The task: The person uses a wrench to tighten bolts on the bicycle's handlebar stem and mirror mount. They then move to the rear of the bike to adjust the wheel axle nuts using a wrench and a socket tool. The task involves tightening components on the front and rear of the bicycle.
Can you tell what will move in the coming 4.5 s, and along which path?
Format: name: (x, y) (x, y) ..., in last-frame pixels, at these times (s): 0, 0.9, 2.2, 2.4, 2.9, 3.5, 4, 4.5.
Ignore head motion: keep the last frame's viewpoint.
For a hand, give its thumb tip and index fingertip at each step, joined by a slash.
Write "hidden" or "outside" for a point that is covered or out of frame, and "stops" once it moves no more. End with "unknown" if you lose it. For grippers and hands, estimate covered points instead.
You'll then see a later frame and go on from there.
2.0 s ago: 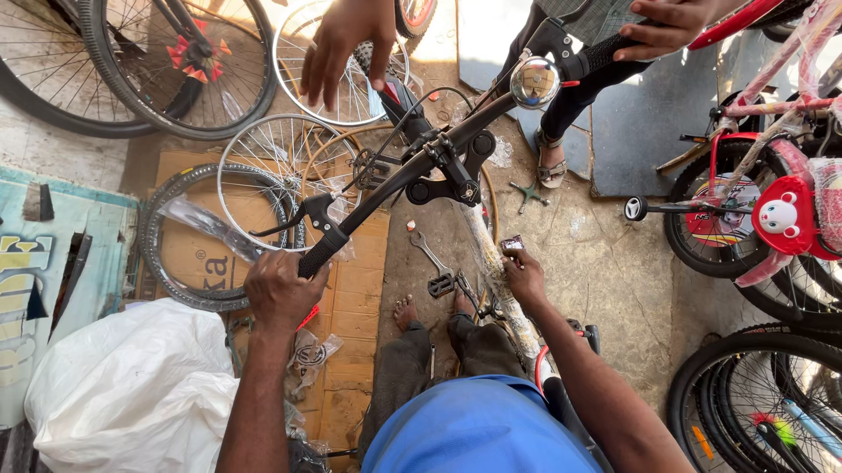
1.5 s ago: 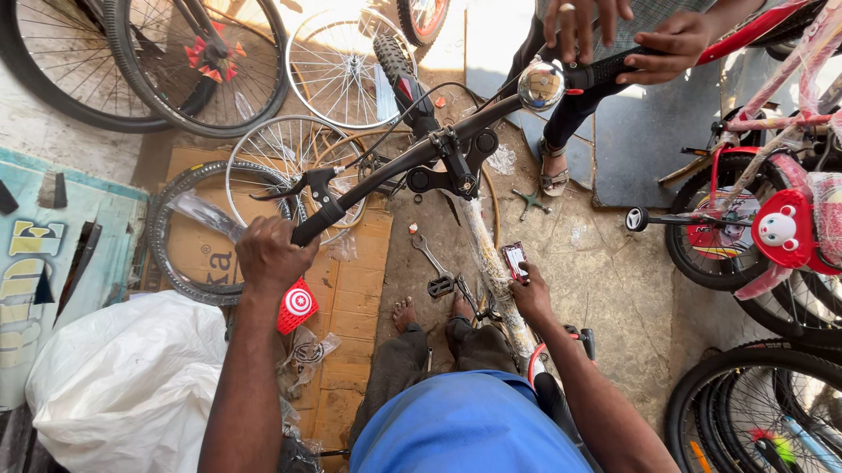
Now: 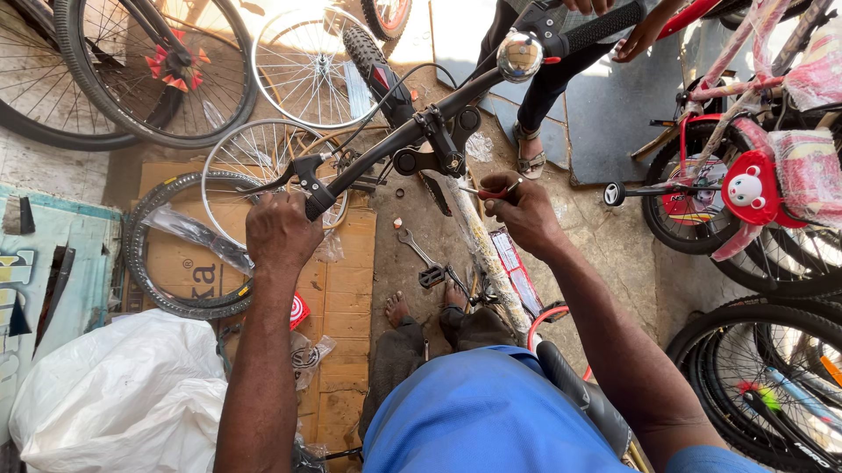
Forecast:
bicycle with wrapped frame and black handlebar: (474, 233) (469, 237) (464, 249) (460, 245) (471, 231) (465, 242) (471, 246) (478, 238)
red three-way hex wrench: (488, 194) hidden (472, 190) (482, 192) (488, 190) (477, 178) (485, 184) (493, 190)
left hand: (320, 222)/(298, 208) (317, 208)/(305, 196) (410, 321)/(387, 314) (370, 309)/(351, 299) (337, 256)/(323, 242) (422, 321)/(402, 319) (426, 336)/(396, 329) (455, 173)/(454, 174)
right hand: (490, 203)/(485, 184) (472, 180)/(459, 180) (479, 183)/(461, 182) (491, 186)/(475, 182) (493, 197)/(478, 191) (485, 184)/(480, 176) (483, 189)/(478, 190) (498, 190)/(491, 195)

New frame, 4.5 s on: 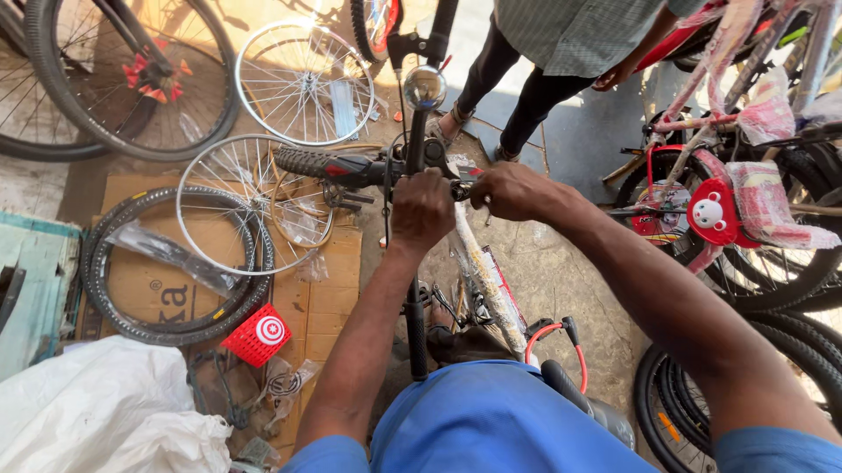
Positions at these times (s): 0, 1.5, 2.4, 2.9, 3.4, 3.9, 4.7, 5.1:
bicycle with wrapped frame and black handlebar: (471, 250) (469, 257) (463, 240) (474, 254) (471, 256) (476, 264) (443, 197) (430, 182)
red three-way hex wrench: (484, 200) hidden (477, 190) (475, 200) (471, 212) (457, 204) hidden hidden
left hand: (446, 186)/(444, 187) (445, 202)/(432, 180) (446, 212)/(426, 190) (445, 208)/(429, 179) (446, 209)/(429, 184) (431, 206)/(419, 182) (510, 285)/(487, 276) (470, 255)/(460, 243)
right hand: (489, 200)/(482, 206) (476, 212)/(446, 227) (451, 196)/(473, 165) (489, 224)/(473, 198) (473, 216)/(478, 206) (463, 238)/(469, 215) (469, 271)/(461, 258) (455, 270)/(448, 248)

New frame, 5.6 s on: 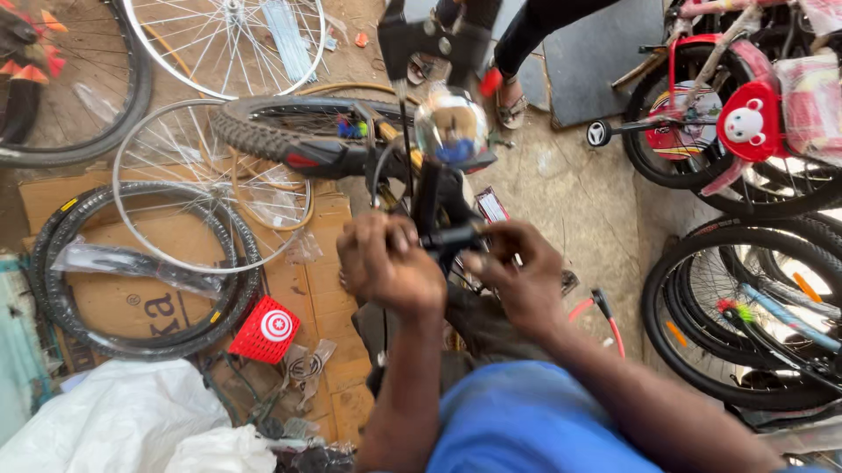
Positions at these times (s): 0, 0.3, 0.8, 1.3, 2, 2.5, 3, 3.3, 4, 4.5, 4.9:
bicycle with wrapped frame and black handlebar: (463, 256) (506, 301) (503, 274) (505, 283) (492, 330) (468, 305) (494, 310) (500, 312) (536, 303) (527, 204) (578, 201)
red three-way hex wrench: (500, 250) (516, 284) (511, 234) (506, 270) (473, 283) (489, 277) hidden hidden hidden (533, 220) (503, 191)
left hand: (371, 221)/(373, 226) (437, 327)/(415, 330) (431, 329)/(395, 310) (427, 335)/(397, 319) (459, 332)/(401, 258) (478, 320)/(397, 222) (481, 301)/(402, 218) (447, 259)/(401, 221) (454, 250)/(421, 229) (487, 201)/(480, 170) (500, 149)/(516, 100)
right hand: (475, 264)/(489, 232) (540, 296)/(515, 283) (528, 252)/(521, 225) (501, 266)/(495, 237) (476, 288)/(489, 277) (495, 279)/(487, 274) (487, 277)/(483, 269) (494, 258)/(490, 238) (518, 251)/(509, 241) (519, 225)/(516, 197) (494, 185)/(491, 161)

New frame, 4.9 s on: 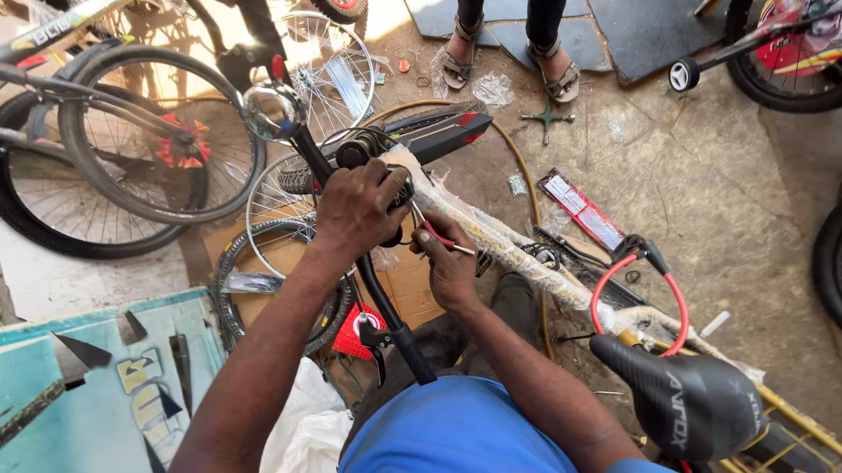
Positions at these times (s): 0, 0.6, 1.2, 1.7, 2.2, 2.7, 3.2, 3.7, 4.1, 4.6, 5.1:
bicycle with wrapped frame and black handlebar: (489, 231) (480, 217) (478, 217) (475, 221) (494, 236) (437, 203) (510, 292) (488, 286) (488, 276) (468, 277) (463, 267)
red three-way hex wrench: (438, 236) (426, 213) (427, 208) (422, 210) (423, 220) (429, 223) (440, 241) (457, 255) (454, 263) (437, 232) (419, 196)
left hand: (408, 211)/(400, 175) (406, 184)/(388, 162) (407, 185)/(386, 162) (408, 191)/(393, 167) (396, 194)/(389, 170) (371, 175)/(378, 165) (404, 216)/(404, 201) (396, 215)/(396, 204) (402, 218)/(405, 206) (408, 225)/(409, 218) (421, 238)/(413, 214)
right hand: (424, 235)/(423, 215) (418, 208)/(415, 194) (424, 204)/(418, 191) (435, 191)/(425, 197) (407, 213)/(422, 188) (428, 234)/(416, 222) (446, 248)/(444, 237) (443, 257)/(458, 232) (451, 264)/(440, 258) (500, 230)/(488, 229) (394, 178)/(410, 177)

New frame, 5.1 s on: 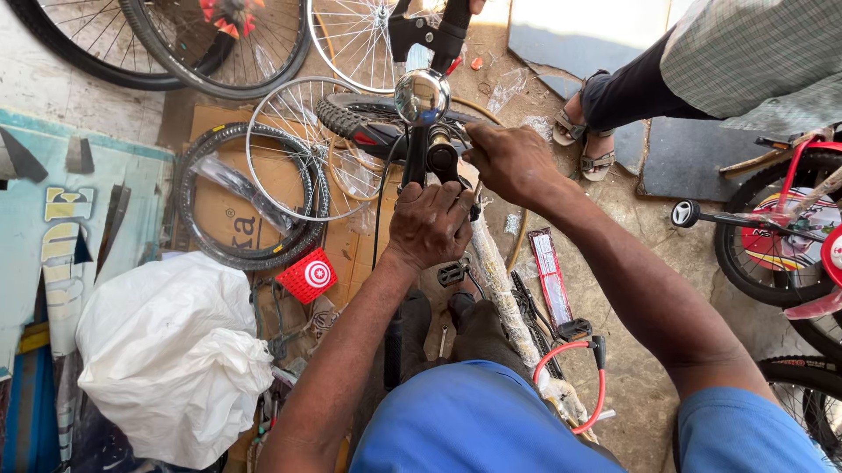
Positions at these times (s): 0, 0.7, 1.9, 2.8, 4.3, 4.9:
red three-way hex wrench: (476, 177) (458, 141) (452, 142) hidden (500, 149) (486, 155)
left hand: (461, 217)/(469, 192) (462, 218)/(466, 192) (460, 213)/(464, 192) (460, 211)/(458, 201) (441, 190)/(456, 183) (433, 191)/(445, 184)
right hand: (464, 149)/(477, 155) (460, 152)/(470, 158) (457, 160)/(465, 153) (467, 144)/(474, 155) (526, 110)/(482, 113) (528, 109)/(514, 140)

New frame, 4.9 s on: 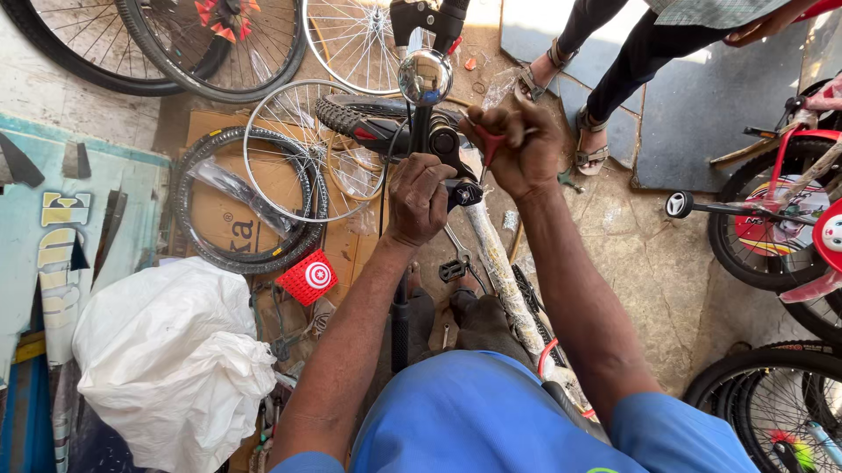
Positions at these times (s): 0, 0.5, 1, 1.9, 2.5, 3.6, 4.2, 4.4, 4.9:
bicycle with wrapped frame and black handlebar: (492, 254) (488, 253) (488, 258) (479, 257) (478, 251) (483, 252) (472, 253) (470, 248) (479, 240)
red three-way hex wrench: (489, 142) (488, 138) (484, 144) (506, 117) (482, 169) hidden hidden (475, 209) (485, 167)
left hand: (437, 179)/(449, 172) (443, 178)/(452, 171) (469, 187)/(464, 179) (403, 257)/(394, 260) (454, 192)/(451, 169) (455, 160)/(430, 134) (451, 172)/(425, 145) (449, 172)/(423, 145) (444, 168)/(422, 148)
right hand: (529, 96)/(517, 126) (507, 105)/(481, 110) (485, 120)/(473, 113) (499, 118)/(488, 118) (480, 176)/(495, 173) (486, 190)/(497, 192) (491, 197)/(468, 203) (485, 201)/(456, 197) (460, 180)/(486, 145)

